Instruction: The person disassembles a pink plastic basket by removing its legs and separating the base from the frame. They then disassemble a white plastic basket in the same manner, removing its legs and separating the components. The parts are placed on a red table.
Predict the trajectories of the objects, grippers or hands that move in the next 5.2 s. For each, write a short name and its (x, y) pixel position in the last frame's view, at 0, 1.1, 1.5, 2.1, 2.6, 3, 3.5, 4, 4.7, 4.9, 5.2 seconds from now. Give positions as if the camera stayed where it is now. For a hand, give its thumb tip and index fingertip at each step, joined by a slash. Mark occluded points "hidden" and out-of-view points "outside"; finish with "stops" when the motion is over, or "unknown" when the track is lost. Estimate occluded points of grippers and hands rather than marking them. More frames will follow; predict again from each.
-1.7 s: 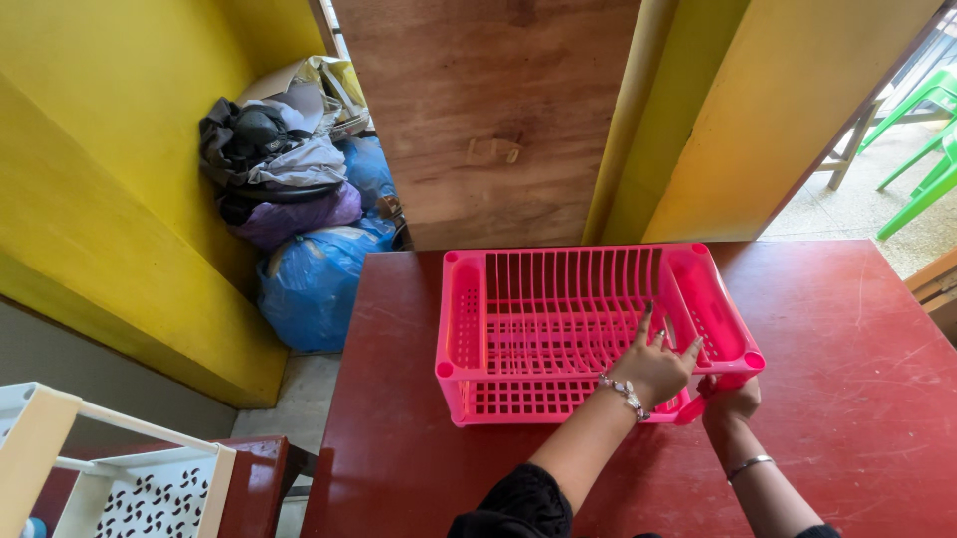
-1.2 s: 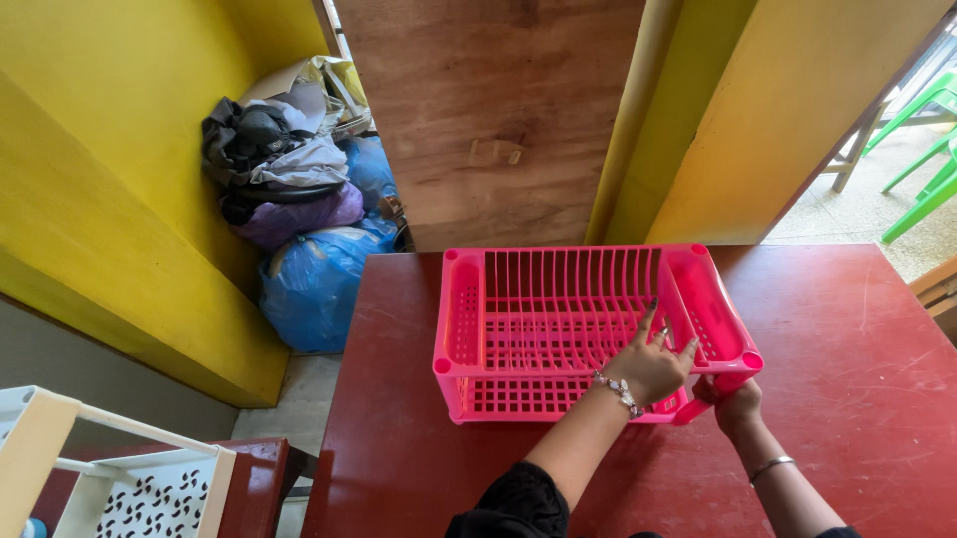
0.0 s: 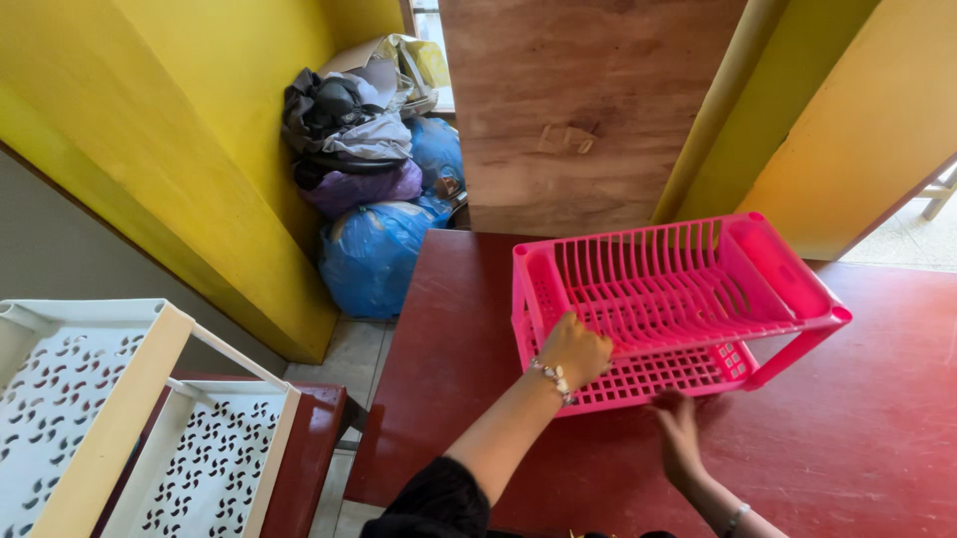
pink slatted dish rack tray: (670, 291) (665, 282) (669, 287) (687, 290) (686, 272) (679, 265) (658, 275) (628, 259) (609, 266) (588, 273) (553, 291)
pink lattice base basket: (628, 359) (601, 341) (610, 349) (628, 357) (627, 346) (618, 347) (605, 346) (581, 328) (570, 327) (557, 337) (527, 351)
left hand: (608, 368)/(593, 356) (641, 371)/(626, 364) (599, 331)/(606, 293) (579, 344)/(582, 331) (592, 353)/(588, 351) (586, 343)/(561, 313) (543, 307)/(539, 297) (506, 294)/(497, 290) (520, 368)/(521, 358) (470, 347)/(472, 334) (395, 309)/(364, 317)
right hand: (651, 402)/(660, 382) (592, 388)/(594, 371) (614, 412)/(618, 396) (579, 335)/(590, 325) (606, 339)/(622, 328) (577, 322)/(598, 307) (611, 262)/(611, 251) (742, 307)/(760, 263) (787, 262)/(774, 275) (759, 274)/(729, 293) (710, 350)/(685, 352)

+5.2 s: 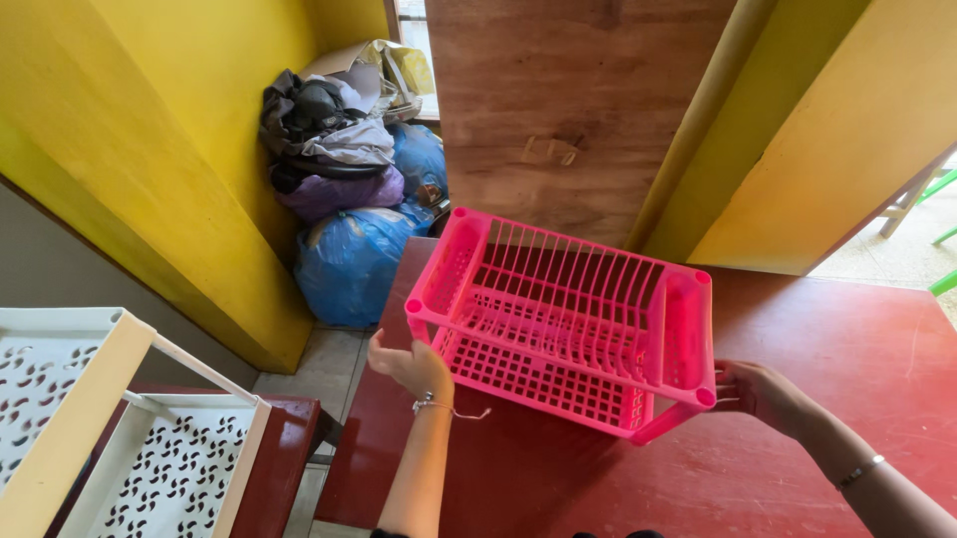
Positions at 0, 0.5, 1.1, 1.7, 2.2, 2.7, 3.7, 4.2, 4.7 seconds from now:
pink slatted dish rack tray: (565, 303) (565, 293) (536, 308) (537, 309) (550, 299) (552, 299) (562, 272) (612, 188) (749, 214)
pink lattice base basket: (541, 363) (542, 355) (533, 357) (531, 353) (544, 345) (542, 349) (541, 327) (544, 322) (516, 307)
pink plastic tube leg: (665, 423) (665, 423) (665, 423) (665, 423) (665, 423) (665, 423) (639, 402) (641, 387) (570, 375)
left hand: (414, 322)/(382, 329) (660, 308)/(666, 263) (717, 329)/(689, 302) (720, 323)/(697, 298) (736, 299)/(703, 277) (654, 470)/(626, 430) (661, 390)/(661, 380) (663, 390)/(653, 401) (587, 381)/(578, 387)
right hand: (724, 365)/(698, 366) (687, 328)/(690, 279) (680, 336)/(679, 335) (671, 329)/(666, 324) (688, 350)/(659, 356) (667, 338)/(649, 343) (668, 320)/(660, 315) (740, 235)/(723, 229) (843, 305)/(831, 280)

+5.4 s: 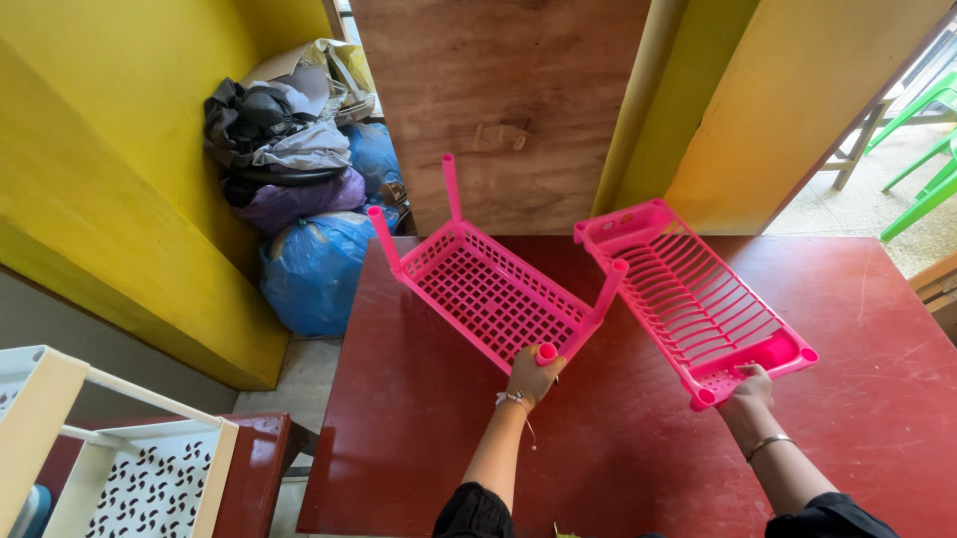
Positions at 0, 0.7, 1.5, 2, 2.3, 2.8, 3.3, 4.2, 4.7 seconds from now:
pink slatted dish rack tray: (688, 302) (667, 323) (649, 316) stops
pink lattice base basket: (496, 296) (500, 303) (475, 354) (474, 347) (475, 343) (481, 321) (490, 321) stops
pink plastic tube leg: (609, 290) (609, 290) (564, 394) (552, 384) (545, 389) (512, 387) (518, 374) (495, 371) (509, 365)
pink plastic tube leg: (543, 360) (537, 367) (476, 419) (483, 413) (479, 409) (466, 401) stops
left hand: (563, 359)/(555, 368) (558, 370)/(553, 379) (492, 418)/(487, 429) (493, 414)/(487, 420) (487, 411)/(481, 418) (511, 413)/(509, 369) (495, 413)/(504, 392) (516, 417)/(500, 402) (515, 416)/(501, 412)
right hand: (746, 359)/(738, 356) (724, 369)/(744, 404) (560, 350)/(574, 370) (566, 363)/(580, 377) (564, 367)/(574, 381) (556, 371)/(565, 387) (558, 381)/(564, 390) (567, 375)/(568, 387) (564, 354)/(564, 372)

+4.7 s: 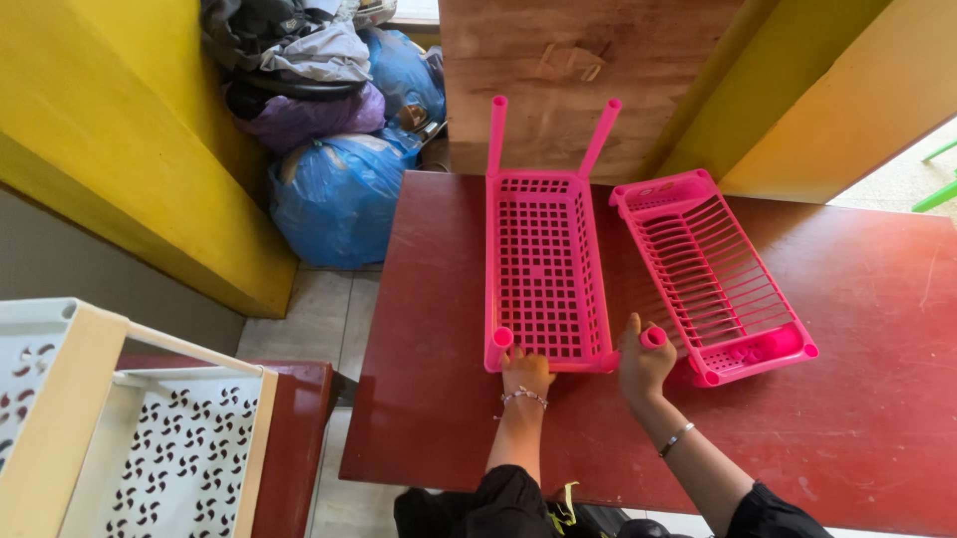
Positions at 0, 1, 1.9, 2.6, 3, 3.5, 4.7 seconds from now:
pink lattice base basket: (543, 271) (555, 275) (558, 279) (567, 284) (572, 286) (566, 281) (537, 286)
pink plastic tube leg: (637, 347) (669, 355) (674, 360) (680, 374) (676, 371) (666, 358) (677, 360)
left hand: (555, 375)/(539, 370) (572, 369)/(560, 372) (578, 379)/(568, 383) stops
right hand: (630, 321)/(628, 340) (652, 373)/(659, 363) (654, 365)/(665, 368) (667, 378)/(673, 378) (653, 350)/(666, 376) (653, 319)/(657, 349) (656, 325)/(675, 355)

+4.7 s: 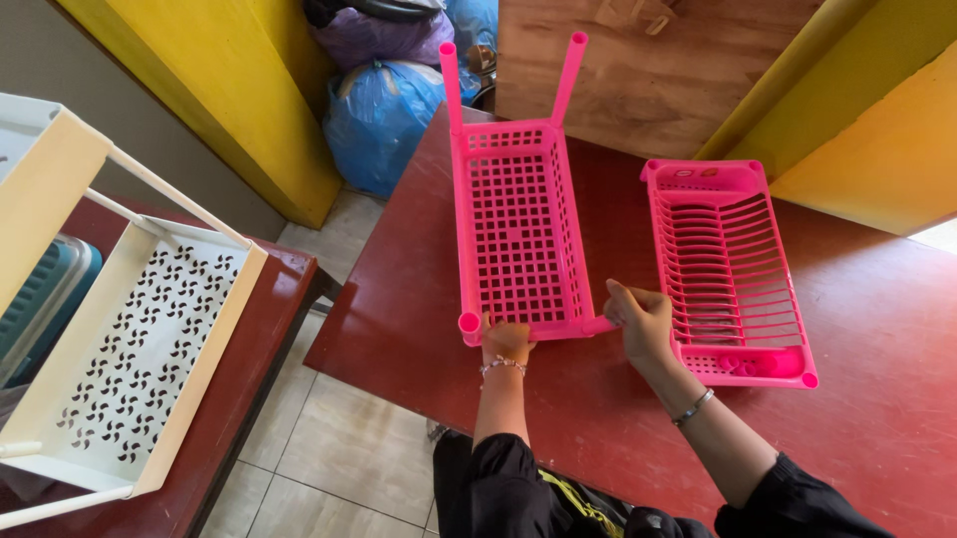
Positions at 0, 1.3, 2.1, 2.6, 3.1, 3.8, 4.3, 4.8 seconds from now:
pink plastic tube leg: (619, 318) (620, 309) (611, 304) (619, 297) (690, 271) (711, 299) stops
pink plastic tube leg: (471, 329) (471, 329) (471, 329) (471, 329) (471, 329) (471, 329) (449, 303) (444, 290)
left hand: (538, 331)/(533, 338) (539, 329)/(534, 340) (539, 333)/(531, 338) (541, 336)/(530, 337) (539, 342)/(527, 340) (534, 353)/(530, 317) (450, 294)/(450, 308) (452, 291)/(459, 306)
right hand: (612, 283)/(623, 317) (667, 264)/(628, 306) (627, 255)/(620, 300) (652, 253)/(632, 289) (650, 274)/(659, 257) (569, 355)/(564, 308) (536, 335)/(551, 317) (529, 323)/(554, 316)

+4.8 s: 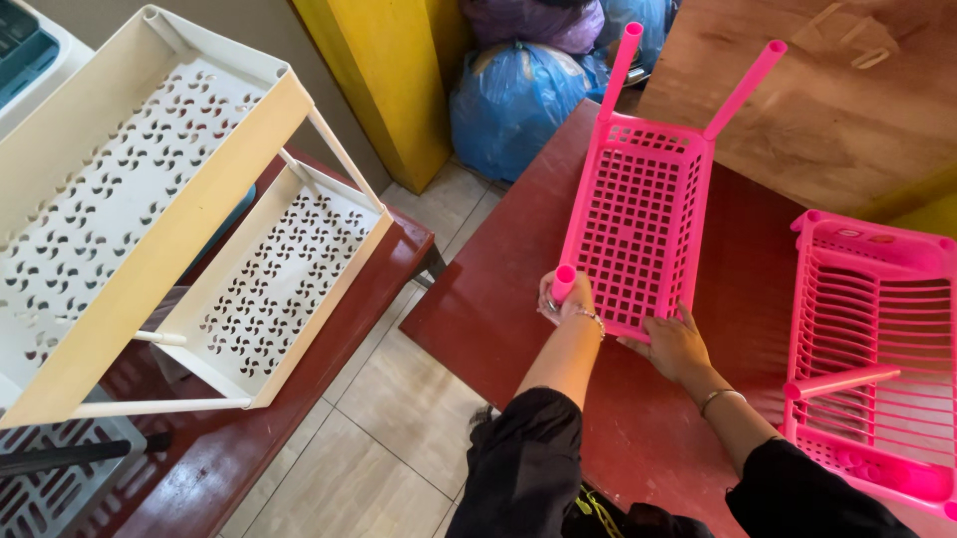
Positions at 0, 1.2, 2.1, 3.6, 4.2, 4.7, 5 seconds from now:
pink lattice base basket: (632, 232) (631, 229) (647, 228) (602, 271) (608, 267) (598, 261) (597, 264)
pink plastic tube leg: (562, 285) (517, 259) (769, 332) (880, 309) stops
pink plastic tube leg: (743, 90) (743, 90) (743, 90) (824, 331) (821, 317) (913, 303) (951, 309)
left hand: (551, 284)/(554, 300) (533, 277)/(523, 275) (676, 342)/(659, 311) (608, 328)/(623, 307) (617, 320)/(625, 306) (606, 319)/(615, 306) (607, 318)/(615, 306)
right hand: (622, 339)/(649, 339) (594, 339)/(619, 334) (765, 334)/(739, 334) (772, 320)/(786, 346) (763, 321)/(775, 340) (907, 268)/(898, 286) (860, 293)/(899, 295)

